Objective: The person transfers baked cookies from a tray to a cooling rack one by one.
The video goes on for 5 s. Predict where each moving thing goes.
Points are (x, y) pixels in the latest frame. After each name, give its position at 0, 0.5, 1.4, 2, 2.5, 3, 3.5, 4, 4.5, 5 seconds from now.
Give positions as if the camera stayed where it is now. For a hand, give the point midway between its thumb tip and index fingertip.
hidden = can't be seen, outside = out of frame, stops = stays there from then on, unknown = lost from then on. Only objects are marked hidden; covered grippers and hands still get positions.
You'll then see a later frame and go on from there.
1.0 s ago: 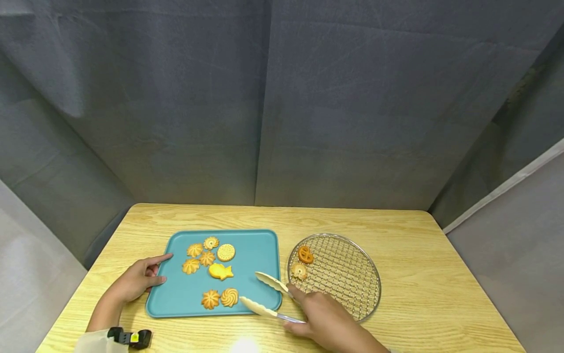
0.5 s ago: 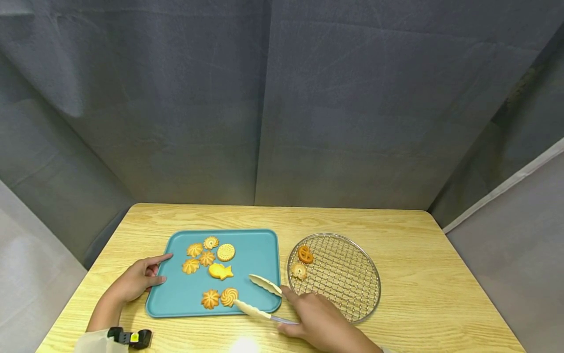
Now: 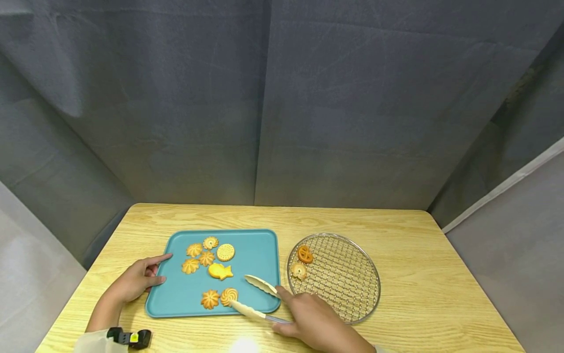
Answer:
metal tongs with cream tips: (268, 303) (262, 302) (257, 302) (258, 302) (258, 301) (259, 301) (260, 299) (257, 301) stops
right hand: (283, 303) (276, 302) (271, 302) (272, 301) (271, 302) (273, 302) (276, 298) (272, 300) stops

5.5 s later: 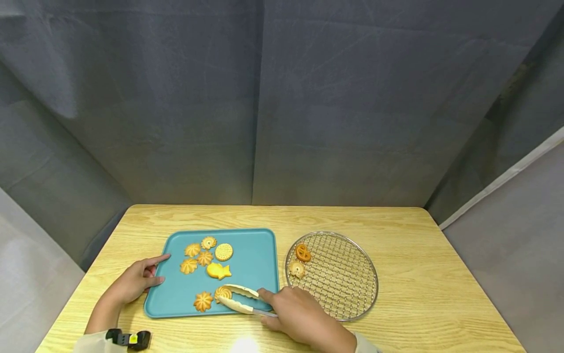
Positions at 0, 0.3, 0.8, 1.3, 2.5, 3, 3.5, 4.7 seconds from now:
metal tongs with cream tips: (252, 303) (254, 298) (249, 301) (250, 298) (265, 293) (279, 286) (300, 271) (342, 262)
round swirl cookie: (223, 294) (218, 300) (218, 300) (222, 289) (237, 283) (251, 272) (276, 254) (320, 242)
right hand: (267, 303) (268, 299) (264, 299) (264, 298) (281, 294) (295, 288) (316, 274) (352, 263)

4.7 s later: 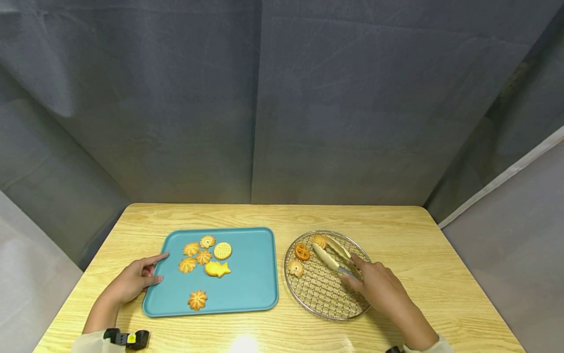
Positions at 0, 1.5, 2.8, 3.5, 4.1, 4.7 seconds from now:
metal tongs with cream tips: (341, 261) (325, 260) (262, 276) (250, 278) (246, 279) (252, 282)
right hand: (351, 262) (335, 262) (276, 276) (264, 277) (260, 279) (266, 283)

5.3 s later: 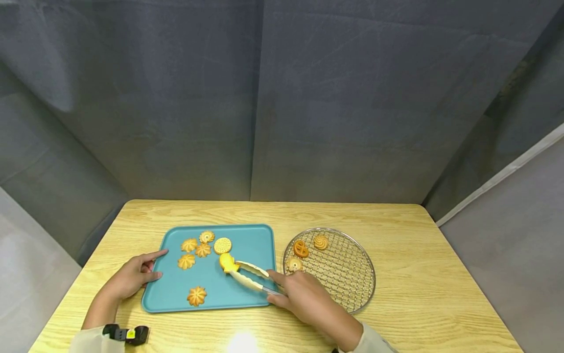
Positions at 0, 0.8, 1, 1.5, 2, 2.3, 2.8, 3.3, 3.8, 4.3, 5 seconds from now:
metal tongs with cream tips: (263, 280) (284, 280) (292, 280) (307, 281) (325, 284) (336, 287) (343, 291) (333, 288) (309, 280) (288, 277) (264, 269)
yellow fish-shaped cookie: (228, 264) (251, 261) (258, 259) (274, 258) (293, 257) (306, 258) (313, 265) stops
right hand: (276, 280) (299, 282) (306, 282) (319, 285) (337, 287) (348, 290) (354, 294) (342, 291) (320, 280) (300, 275) (277, 267)

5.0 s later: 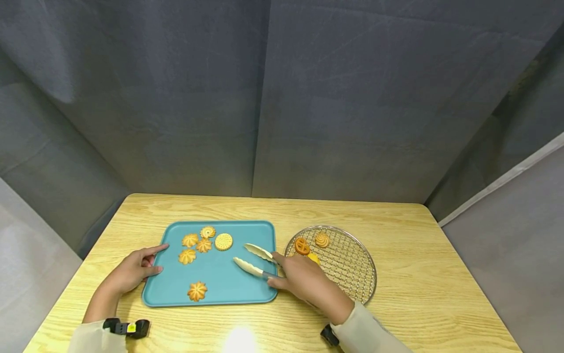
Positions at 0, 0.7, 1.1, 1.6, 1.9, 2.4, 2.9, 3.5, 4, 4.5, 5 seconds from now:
metal tongs with cream tips: (265, 266) (251, 256) (245, 252) (247, 254) (254, 259) (269, 273) (285, 279) (313, 280) (342, 275) (357, 277) (358, 278)
round pale dotted cracker: (224, 241) (224, 241) (223, 240) (225, 243) (230, 248) (243, 259) (257, 262) (284, 257) (315, 252) (333, 254) (335, 256)
right hand: (278, 264) (263, 255) (258, 251) (260, 254) (267, 260) (282, 272) (298, 278) (322, 279) (350, 276) (366, 277) (367, 278)

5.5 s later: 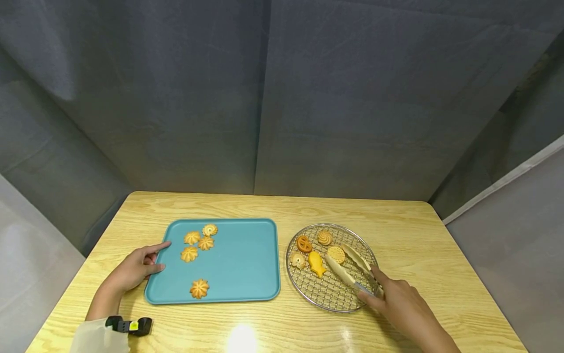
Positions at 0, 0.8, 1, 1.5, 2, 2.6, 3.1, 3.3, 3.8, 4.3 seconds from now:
metal tongs with cream tips: (360, 276) (337, 272) (330, 274) (314, 275) (291, 276) (265, 285) (243, 287) (236, 288) (223, 287) (225, 286)
right hand: (369, 276) (346, 274) (340, 274) (324, 273) (304, 276) (278, 283) (258, 287) (249, 288) (237, 286) (241, 284)

